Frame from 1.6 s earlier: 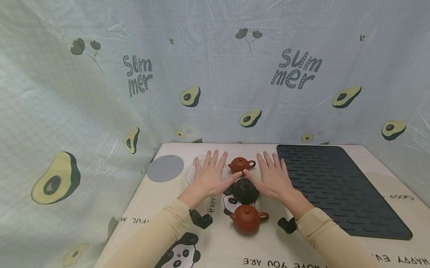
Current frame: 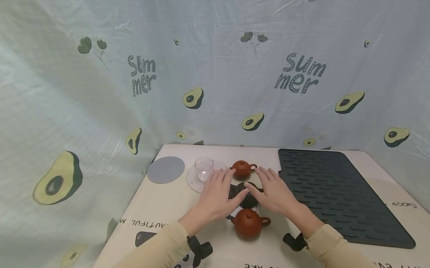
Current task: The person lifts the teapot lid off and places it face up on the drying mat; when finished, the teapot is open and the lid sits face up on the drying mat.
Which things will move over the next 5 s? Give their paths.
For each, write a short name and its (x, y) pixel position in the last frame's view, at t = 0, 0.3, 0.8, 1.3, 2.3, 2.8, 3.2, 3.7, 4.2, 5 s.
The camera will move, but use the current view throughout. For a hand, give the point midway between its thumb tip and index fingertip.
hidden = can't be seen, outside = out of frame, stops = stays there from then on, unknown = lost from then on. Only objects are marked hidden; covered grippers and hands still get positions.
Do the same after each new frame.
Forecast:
red clay teapot lid: (249, 217) (249, 217) (249, 217) (249, 217) (249, 217) (249, 219) (252, 216) (253, 210) (255, 209) (262, 204)
left hand: (237, 180) (235, 190) (232, 205) (235, 213) (233, 222) (232, 224) (233, 224) (235, 223) (234, 223) (232, 221)
right hand: (249, 177) (246, 185) (245, 200) (244, 210) (242, 221) (243, 218) (247, 211) (250, 206) (250, 196) (256, 192)

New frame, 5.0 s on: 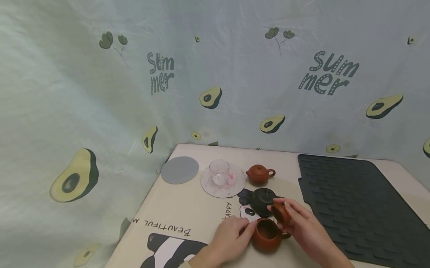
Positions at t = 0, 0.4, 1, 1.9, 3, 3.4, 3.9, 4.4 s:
red clay teapot lid: (280, 213) (284, 212) (288, 211) (288, 210) (302, 197) (307, 197) (311, 197) (314, 195)
right hand: (276, 201) (280, 199) (282, 201) (283, 208) (301, 194) (305, 193) (311, 189) (316, 186)

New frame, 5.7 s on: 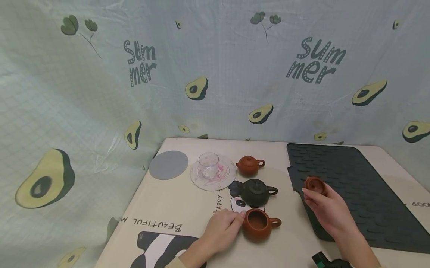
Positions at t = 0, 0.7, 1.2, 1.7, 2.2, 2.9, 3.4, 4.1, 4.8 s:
red clay teapot lid: (315, 187) (313, 185) (314, 185) (319, 183) (324, 182) (336, 180) (346, 177) (353, 176) (357, 176)
right hand: (304, 184) (305, 181) (307, 181) (313, 180) (320, 179) (332, 175) (341, 173) (352, 173) (358, 175)

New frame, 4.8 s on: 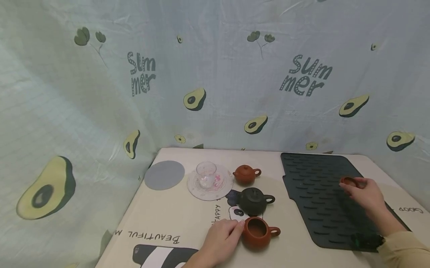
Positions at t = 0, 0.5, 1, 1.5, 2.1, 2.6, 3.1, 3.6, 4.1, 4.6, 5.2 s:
red clay teapot lid: (349, 182) (353, 184) (355, 185) (358, 182) (363, 179) (368, 184) (369, 188) (369, 190) (368, 188) (369, 189) (371, 190)
right hand: (349, 181) (354, 182) (356, 183) (357, 181) (364, 179) (370, 184) (371, 190) (370, 190) (371, 187) (357, 174) (315, 162)

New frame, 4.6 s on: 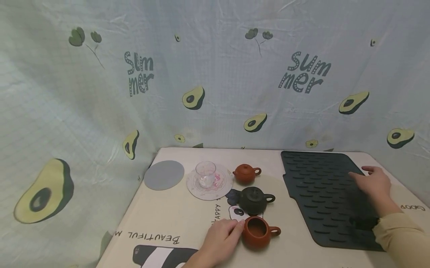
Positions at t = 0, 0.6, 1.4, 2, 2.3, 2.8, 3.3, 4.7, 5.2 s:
black teapot lid: (253, 194) (253, 194) (253, 194) (253, 194) (253, 194) (253, 194) (253, 195) (262, 187) (264, 185)
left hand: (238, 229) (238, 230) (237, 222) (235, 197) stops
right hand: (358, 171) (315, 160) (264, 176) (251, 191) (250, 193) (252, 194) (251, 193) (261, 183) (263, 181)

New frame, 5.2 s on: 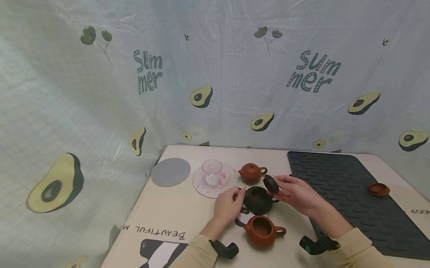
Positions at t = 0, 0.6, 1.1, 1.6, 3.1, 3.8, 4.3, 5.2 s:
black teapot lid: (271, 184) (274, 180) (276, 179) (278, 177) (288, 178) (288, 180) stops
right hand: (269, 180) (269, 175) (276, 173) (281, 171) (279, 180) (280, 180) (281, 181) (284, 179)

